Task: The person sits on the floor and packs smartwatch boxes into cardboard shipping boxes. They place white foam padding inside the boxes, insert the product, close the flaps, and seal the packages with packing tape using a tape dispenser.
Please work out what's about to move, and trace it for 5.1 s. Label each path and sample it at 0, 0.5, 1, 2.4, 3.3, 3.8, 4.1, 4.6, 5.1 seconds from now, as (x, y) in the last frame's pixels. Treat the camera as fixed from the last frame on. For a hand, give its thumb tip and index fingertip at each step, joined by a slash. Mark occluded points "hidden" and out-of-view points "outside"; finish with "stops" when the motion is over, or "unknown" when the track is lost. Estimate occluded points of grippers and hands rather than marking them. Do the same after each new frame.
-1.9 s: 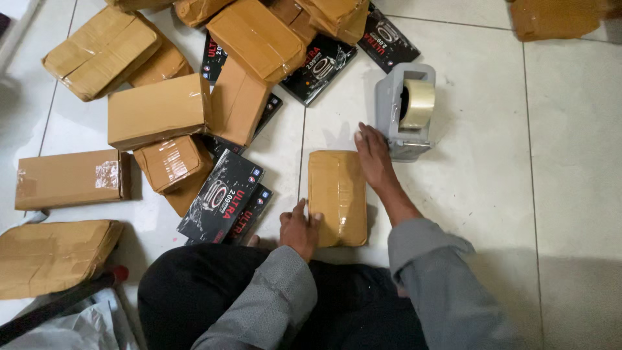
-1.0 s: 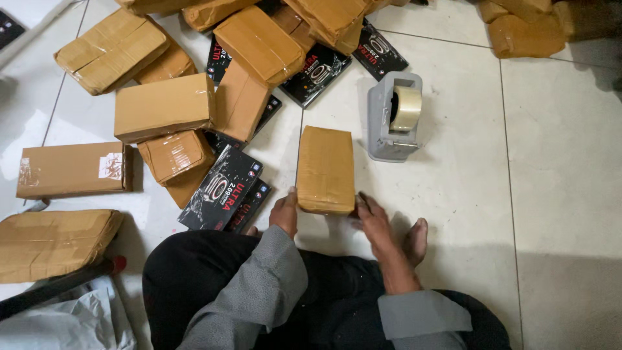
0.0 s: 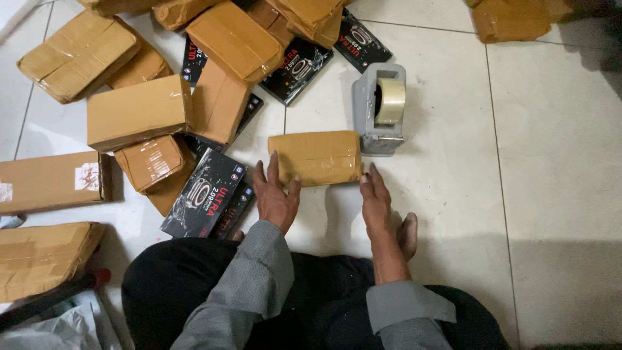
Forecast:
brown taped cardboard parcel: (315, 158) (314, 183) (307, 180) (307, 180) (311, 180) (306, 186) (303, 185) (304, 187) (334, 228)
strip of clear tape: hidden hidden hidden (367, 179) (350, 179) hidden hidden hidden hidden
left hand: (297, 178)/(272, 150) (331, 188)/(318, 162) (385, 168)/(385, 141) (372, 163)/(367, 161) (352, 169)/(346, 146) (339, 161)/(340, 142) (334, 157)/(333, 140) (337, 163)/(335, 158) (339, 175)/(340, 152)
right hand: (365, 181)/(372, 167) (386, 175)/(386, 169) (391, 125)/(396, 135) (372, 190)/(376, 189) (345, 188)/(349, 204) (342, 188)/(354, 169) (341, 175)/(348, 157) (332, 211)/(349, 202) (367, 204)/(370, 174)

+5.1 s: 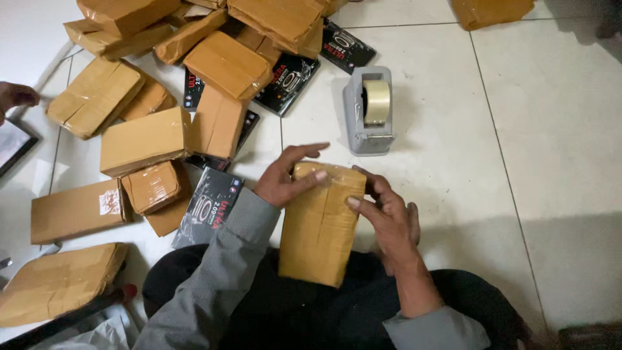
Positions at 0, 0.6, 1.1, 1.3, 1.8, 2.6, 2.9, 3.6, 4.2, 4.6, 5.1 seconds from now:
brown taped cardboard parcel: (322, 224) (336, 229) (332, 216) (327, 215) (323, 217) (328, 213) (328, 213) (334, 208) (326, 172) stops
grey tape dispenser: (370, 110) (370, 110) (370, 110) (370, 110) (370, 110) (370, 110) (379, 103) (393, 97) (386, 97) (388, 99) (384, 104)
strip of clear tape: hidden hidden hidden hidden hidden hidden hidden hidden (392, 151) (391, 162) (377, 176)
left hand: (321, 172)/(323, 150) (270, 195)/(287, 188) (284, 185)/(288, 185) (284, 182)/(288, 188) (282, 180)/(289, 190) (335, 179)/(340, 171) (364, 140)/(378, 144) (352, 244)/(365, 181) (388, 126)/(383, 139) (392, 143)/(390, 148) (389, 155)/(383, 152)
right hand: (350, 198)/(354, 168) (368, 221)/(371, 213) (377, 201)/(377, 201) (365, 206)/(374, 211) (357, 205)/(373, 205) (403, 154)/(405, 153) (387, 119)/(394, 129) (404, 160)/(401, 166) (399, 161)/(421, 154) (393, 170)/(410, 165) (381, 192)/(397, 187)

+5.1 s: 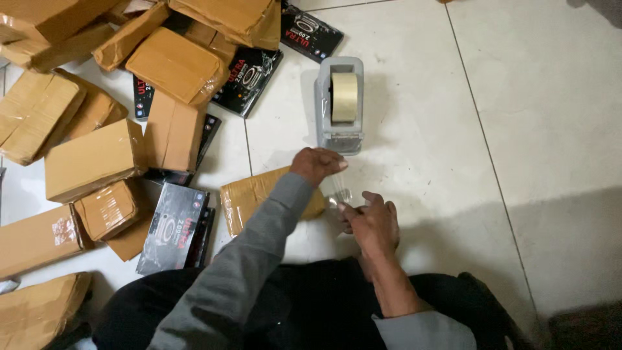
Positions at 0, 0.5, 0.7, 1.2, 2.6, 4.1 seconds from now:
brown taped cardboard parcel: (271, 198) (270, 200) (271, 199) (270, 201) (253, 207) (259, 253)
strip of clear tape: (339, 187) (323, 183) (323, 181) (316, 183) hidden hidden
left hand: (349, 163)/(344, 159) (314, 163)/(311, 158) (312, 162)/(308, 158) (311, 161)/(299, 147) (266, 184)/(258, 181) (262, 197)/(263, 179)
right hand: (344, 205)/(362, 195) (327, 196)/(345, 182) (328, 197)/(344, 182) (321, 204)/(348, 201) (291, 176)/(287, 166) (266, 258)/(291, 200)

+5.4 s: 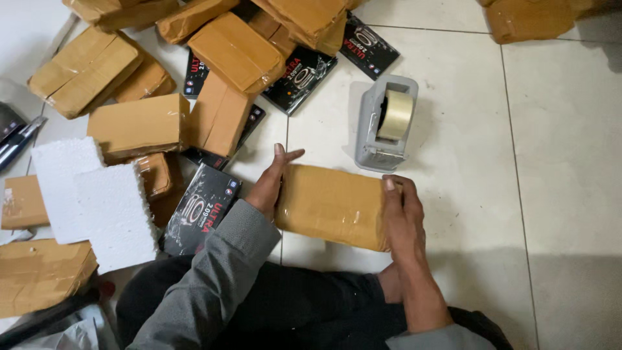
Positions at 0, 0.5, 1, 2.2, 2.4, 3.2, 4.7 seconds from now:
brown taped cardboard parcel: (333, 207) (350, 204) (338, 213) (328, 184) (321, 188) (336, 197) (476, 156)
left hand: (279, 150)/(303, 156) (320, 172)/(315, 154) (307, 159)/(312, 174) (309, 159)/(286, 145) (325, 178)/(304, 166) (349, 204)/(327, 184) (332, 176)/(328, 175)
right hand: (388, 186)/(385, 182) (393, 186)/(399, 175) (394, 184)/(391, 189) (394, 187)/(379, 183) (357, 200)/(362, 195) (354, 194)/(365, 183) (502, 174)/(489, 173)

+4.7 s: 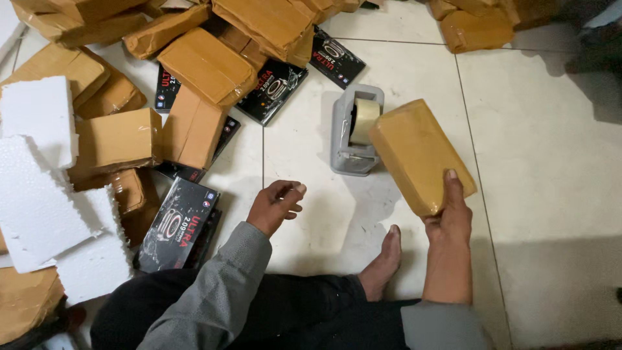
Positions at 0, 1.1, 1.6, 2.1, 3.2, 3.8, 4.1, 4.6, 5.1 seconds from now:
brown taped cardboard parcel: (422, 157) (509, 202) (509, 202) (490, 211) (484, 209) stops
black smartwatch box lid: (178, 226) (178, 226) (178, 226) (178, 226) (176, 215) (284, 208) (287, 205) (294, 205) (303, 211)
white smartwatch box tray: hidden hidden hidden hidden hidden (311, 208) (312, 206) (317, 206) (319, 220)
left hand: (300, 186)/(298, 186) (278, 180)/(270, 177) (270, 180)/(264, 178) (215, 202)/(212, 197) (216, 209)/(171, 180) (303, 196)/(290, 206) (296, 193)/(298, 203) (301, 195)/(300, 201) (313, 203)/(301, 189)
right hand: (454, 173)/(445, 172) (370, 179)/(362, 177) (364, 178)/(361, 179) (448, 183)/(479, 174) (348, 207)/(362, 191) (323, 219)/(322, 202) (312, 215)/(323, 192) (301, 227)/(342, 187) (324, 228)/(318, 191)

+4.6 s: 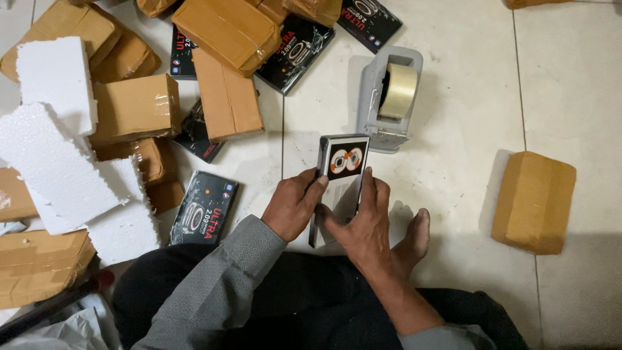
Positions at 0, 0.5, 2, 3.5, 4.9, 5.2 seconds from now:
black smartwatch box lid: (319, 191) (329, 197) (282, 173) stops
white smartwatch box tray: (342, 190) (344, 206) (374, 158) (330, 236) (362, 165) (349, 157)
left hand: (326, 178)/(324, 183) (339, 188)/(324, 169) (343, 185)/(351, 170) (332, 174)/(331, 183) (328, 174)/(324, 171) (301, 148)/(307, 148)
right hand: (323, 210)/(372, 169) (350, 216)/(344, 172) (388, 175)/(444, 147) (366, 177)/(360, 171) (381, 167)/(371, 168) (382, 172)/(382, 161)

